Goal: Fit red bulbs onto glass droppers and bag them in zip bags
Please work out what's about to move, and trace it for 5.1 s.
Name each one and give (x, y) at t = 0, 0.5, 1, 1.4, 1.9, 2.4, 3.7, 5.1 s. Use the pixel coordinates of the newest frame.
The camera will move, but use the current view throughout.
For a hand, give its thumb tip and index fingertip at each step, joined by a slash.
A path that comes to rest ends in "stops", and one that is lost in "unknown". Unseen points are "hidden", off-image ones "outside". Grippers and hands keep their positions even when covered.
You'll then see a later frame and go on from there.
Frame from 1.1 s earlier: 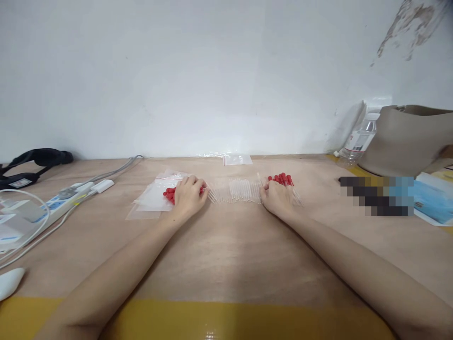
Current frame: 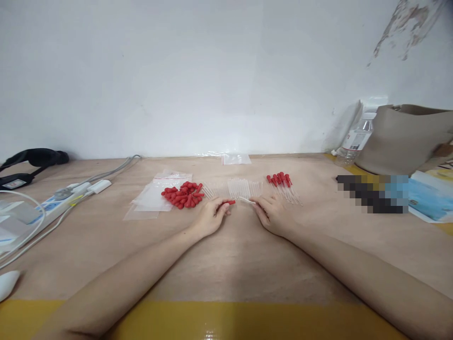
red rubber bulb: (229, 202) (230, 201) (231, 209) (230, 213) (231, 215) (255, 177) hidden hidden
clear glass dropper tube: (248, 201) (246, 203) (246, 210) (245, 213) (244, 214) (265, 187) hidden hidden
left hand: (228, 202)/(232, 200) (230, 204)/(234, 201) (235, 211)/(236, 212) (237, 216)/(238, 216) (237, 217)/(238, 217) (234, 213)/(234, 205) (221, 200)/(223, 197) (232, 206)/(235, 204)
right hand: (257, 206)/(249, 202) (254, 209)/(245, 204) (251, 212)/(244, 213) (250, 212)/(244, 214) (248, 212)/(247, 221) (266, 188)/(266, 193) (264, 188)/(265, 190) (249, 208)/(246, 207)

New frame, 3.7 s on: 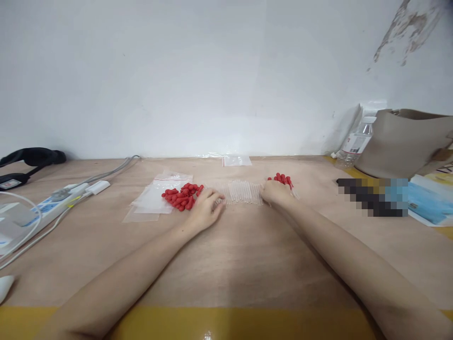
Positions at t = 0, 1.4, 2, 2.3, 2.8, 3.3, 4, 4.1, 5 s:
red rubber bulb: hidden (231, 206) (232, 210) (233, 213) stops
left hand: (223, 202)/(225, 199) (234, 208)/(237, 207) (235, 211)/(238, 211) (236, 214)/(238, 215) (236, 215)/(239, 210) (238, 219)/(241, 216) stops
right hand: (265, 190)/(266, 192) (251, 211)/(248, 210) (250, 211)/(245, 212) (252, 212)/(247, 214) (251, 214)/(244, 212) (248, 216)/(241, 216) (248, 215)/(243, 215) stops

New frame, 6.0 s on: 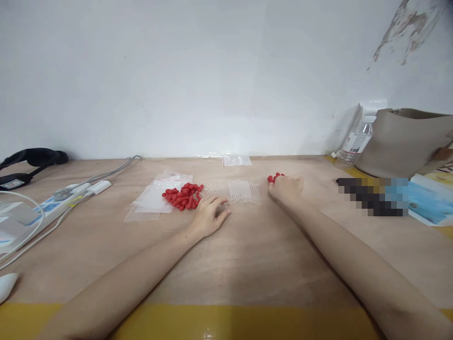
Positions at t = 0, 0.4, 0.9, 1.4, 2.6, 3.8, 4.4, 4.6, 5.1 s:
red rubber bulb: hidden hidden hidden hidden (231, 207) (230, 215) (230, 212) (229, 214) (230, 217)
clear glass dropper tube: hidden hidden hidden (262, 197) (248, 207) (245, 216) stops
left hand: (228, 210)/(228, 203) (226, 211)/(215, 207) (216, 207)/(207, 199) (202, 185)/(201, 184) (233, 211)/(226, 207) (236, 219)/(237, 218) (236, 218)/(235, 212) (236, 219)/(236, 215) (239, 220)/(239, 220)
right hand: (273, 182)/(276, 188) (261, 187)/(266, 190) (260, 189)/(262, 192) (262, 198)/(266, 200) (250, 210)/(246, 208) (248, 215)/(242, 215) (251, 214)/(249, 214) (250, 216)/(248, 216) (248, 215)/(248, 221)

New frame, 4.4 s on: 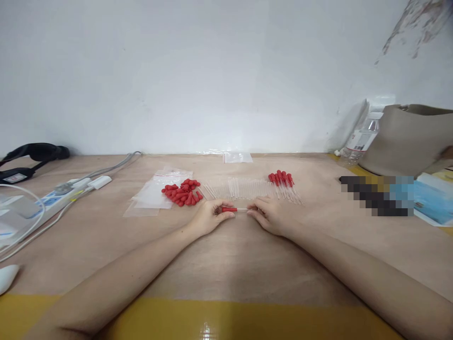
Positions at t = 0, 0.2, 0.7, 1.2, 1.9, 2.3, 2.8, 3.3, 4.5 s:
red rubber bulb: (229, 209) (228, 211) (230, 214) (230, 213) (275, 173) hidden hidden hidden hidden
clear glass dropper tube: hidden hidden hidden hidden hidden hidden hidden (273, 173) (245, 212)
left hand: (235, 215)/(235, 208) (235, 215)/(235, 212) (238, 217)/(238, 217) (238, 218)/(238, 211) (235, 216)/(233, 209) (233, 216)/(232, 212) (204, 194)/(198, 191) (207, 186)/(206, 187) (236, 211)/(237, 211)
right hand: (250, 211)/(248, 211) (250, 213)/(247, 213) (247, 212)/(248, 218) (244, 213)/(246, 221) (277, 180)/(282, 185) (270, 189)/(274, 190) (271, 190)/(273, 189) (271, 176)/(273, 182) (251, 213)/(246, 213)

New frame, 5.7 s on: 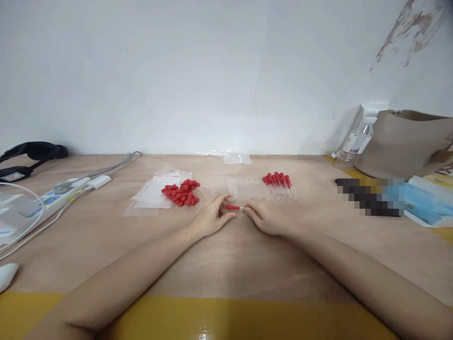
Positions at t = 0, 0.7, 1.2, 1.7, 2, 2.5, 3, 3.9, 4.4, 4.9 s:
red rubber bulb: (232, 208) (273, 175) hidden hidden hidden hidden hidden hidden hidden hidden
red rubber bulb: hidden hidden hidden hidden hidden hidden hidden (228, 204) (229, 211) (228, 214)
clear glass dropper tube: hidden hidden hidden hidden (264, 181) (253, 192) (256, 196) (243, 206) (242, 212) (242, 214)
left hand: (234, 213)/(234, 198) (232, 214)/(225, 215) (232, 214)/(226, 215) (232, 214)/(230, 213) (206, 185)/(204, 182) (186, 184)/(187, 186) (186, 176)/(188, 174) (233, 208)/(232, 205) (233, 213)/(234, 213) (235, 216)/(234, 216)
right hand: (247, 209)/(247, 214) (276, 183)/(279, 187) (272, 183)/(276, 190) (268, 189)/(270, 193) (265, 182)/(269, 187) (255, 197)/(254, 194) (258, 198)/(255, 197) (247, 210)/(246, 210) (247, 212)/(244, 215) (245, 212)/(245, 217)

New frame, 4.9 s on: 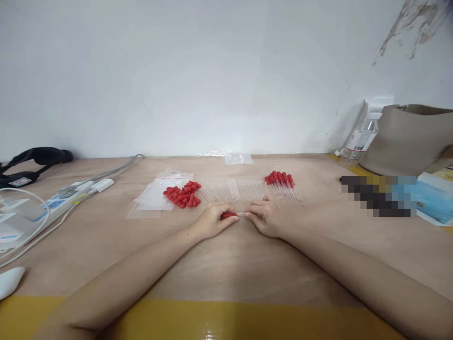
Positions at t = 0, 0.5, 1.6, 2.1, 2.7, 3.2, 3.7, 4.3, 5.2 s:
red rubber bulb: (230, 215) (231, 216) (275, 173) hidden hidden hidden hidden hidden hidden
red rubber bulb: hidden hidden hidden hidden hidden hidden hidden (213, 197) (229, 207)
clear glass dropper tube: hidden hidden hidden hidden hidden (263, 184) (256, 187) (251, 189) (245, 209)
left hand: (238, 217)/(237, 217) (238, 218)/(239, 217) (234, 212)/(225, 216) (234, 213)/(223, 217) (232, 212)/(228, 213) (197, 188)/(190, 189) (191, 189)/(194, 185) (224, 198)/(221, 193) (234, 210)/(234, 210)
right hand: (247, 213)/(248, 218) (243, 214)/(247, 223) (279, 183)/(282, 189) (278, 183)/(284, 190) (269, 188)/(271, 190) (266, 186)/(269, 193) (258, 188)/(261, 188) (255, 192)/(252, 192) (252, 211)/(249, 213)

